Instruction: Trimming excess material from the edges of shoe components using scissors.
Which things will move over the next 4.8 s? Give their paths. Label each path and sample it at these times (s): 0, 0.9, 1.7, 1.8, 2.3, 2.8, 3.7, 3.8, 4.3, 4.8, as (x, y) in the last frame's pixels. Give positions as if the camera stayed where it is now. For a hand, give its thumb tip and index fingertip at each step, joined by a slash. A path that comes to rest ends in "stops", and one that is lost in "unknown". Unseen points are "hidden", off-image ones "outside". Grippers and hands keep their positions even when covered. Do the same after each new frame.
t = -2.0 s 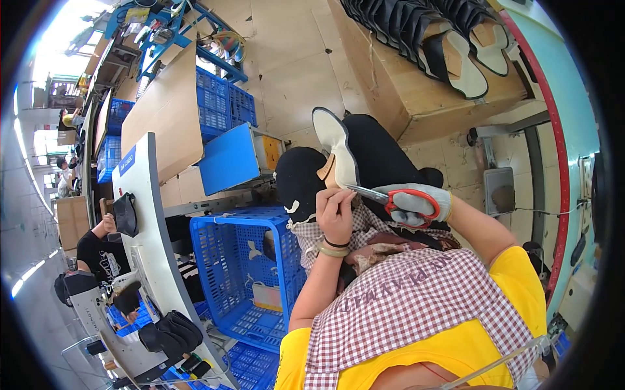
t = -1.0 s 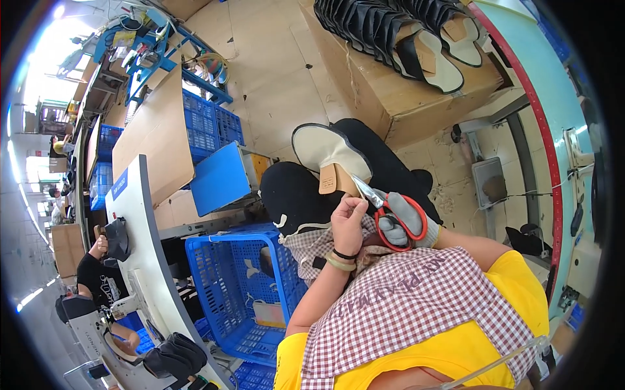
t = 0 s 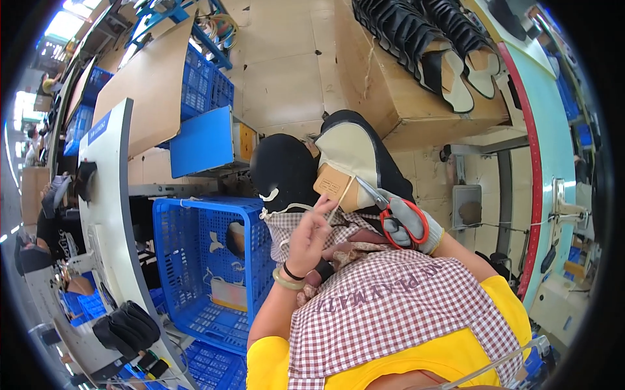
red-handled scissors: (385, 205) (391, 198) (385, 185) (381, 182) (371, 188) (388, 192) (373, 184) (374, 184) (380, 173) (385, 163)
black shoe upper with cream lining: (348, 166) (349, 165) (354, 167) (353, 166) (350, 169) (358, 165) (360, 165) (363, 165) (363, 160) (366, 171)
left hand: (332, 227)/(330, 226) (358, 188)/(354, 191) (370, 208)/(366, 207) (370, 211)/(367, 209) (353, 188)/(341, 188) (345, 163)/(340, 159) (346, 167)/(346, 170) (348, 168)/(348, 172) (358, 175)/(357, 179) (358, 167)/(359, 172)
right hand: (393, 201)/(374, 196) (399, 192)/(382, 189) (388, 179)/(384, 189) (384, 175)/(381, 185) (375, 189)/(365, 183) (398, 186)/(380, 184) (378, 187)/(374, 194) (378, 186)/(375, 192) (381, 176)/(378, 179) (388, 162)/(392, 172)

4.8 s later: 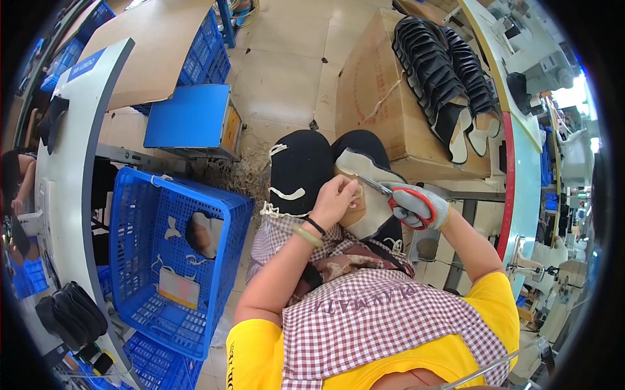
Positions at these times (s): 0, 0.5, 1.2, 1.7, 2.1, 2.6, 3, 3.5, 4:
red-handled scissors: (391, 193) (388, 194) (373, 187) (373, 186) (354, 188) (347, 196) (364, 219) (373, 231) (374, 231)
black shoe upper with cream lining: (367, 195) (367, 199) (365, 197) (354, 191) (331, 171) (319, 169) (336, 181) (349, 191) (353, 192)
left hand: (361, 189)/(359, 194) (354, 179)/(356, 184) (350, 192)/(348, 194) (335, 163)/(337, 170) (303, 166)/(301, 167) (299, 179)/(293, 180) (330, 205)/(323, 205) (345, 204)/(345, 191) (348, 204)/(349, 201)
right hand: (396, 194)/(393, 202) (393, 198)/(383, 198) (371, 192)/(362, 185) (376, 187)/(365, 182) (366, 186)/(352, 195) (364, 188)/(346, 201) (380, 217)/(356, 219) (384, 235)/(366, 234) (383, 235)/(369, 239)

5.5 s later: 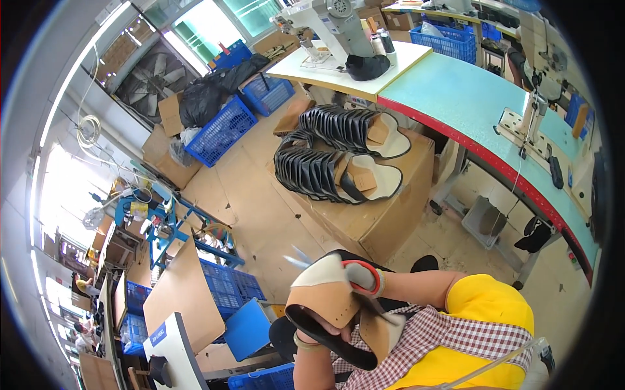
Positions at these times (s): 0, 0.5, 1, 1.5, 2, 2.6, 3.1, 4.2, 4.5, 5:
red-handled scissors: (342, 267) (418, 183) (385, 167) (382, 167) hidden hidden hidden (413, 137) (420, 135) (341, 168)
black shoe upper with cream lining: (334, 307) (375, 212) (370, 179) (371, 163) (384, 151) hidden hidden (396, 153) (399, 159) (368, 171)
left hand: (310, 310)/(323, 292) (338, 214)/(329, 204) (311, 264)/(303, 258) (262, 376)/(256, 378) outside outside outside outside (294, 376)/(288, 376) (307, 377)/(297, 380)
right hand: (346, 272)/(327, 274) (408, 194)/(411, 173) (387, 168)/(389, 160) (382, 162)/(389, 153) (394, 129)/(401, 125) (371, 138)/(377, 140) (374, 148)/(377, 154) (404, 150)/(412, 149) (399, 146)/(403, 139) (335, 175)/(341, 158)

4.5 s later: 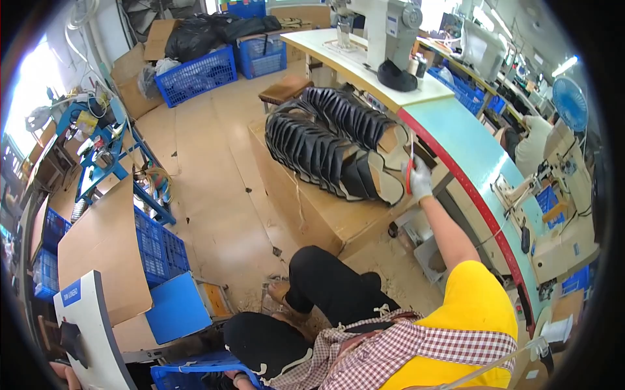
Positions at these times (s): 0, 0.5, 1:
red-handled scissors: (410, 166) (323, 166) (310, 148)
black shoe upper with cream lining: (375, 179) (342, 179) (328, 168)
left hand: (213, 383)/(206, 381) (229, 385)/(217, 387) (243, 386)/outside
right hand: (388, 167)/(391, 162) (315, 171)/(326, 157) (302, 149)/(316, 140)

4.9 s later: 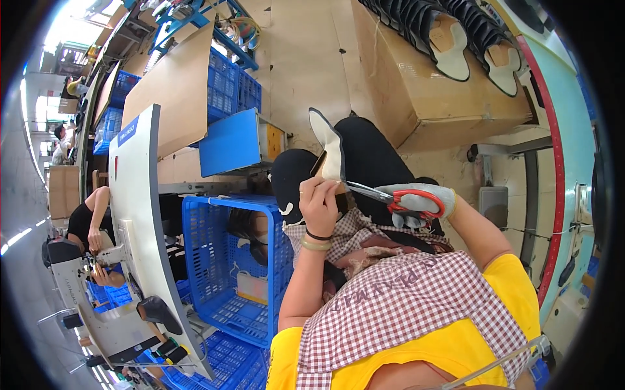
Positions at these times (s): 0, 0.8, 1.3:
red-handled scissors: (393, 198) (377, 201) (389, 204)
black shoe upper with cream lining: (329, 156) (338, 152) (343, 151)
left hand: (334, 185)/(332, 183) (338, 186)/(337, 186) (364, 193)/(366, 193)
right hand: (403, 199)/(380, 190) (387, 196)/(366, 196) (399, 197)/(377, 198)

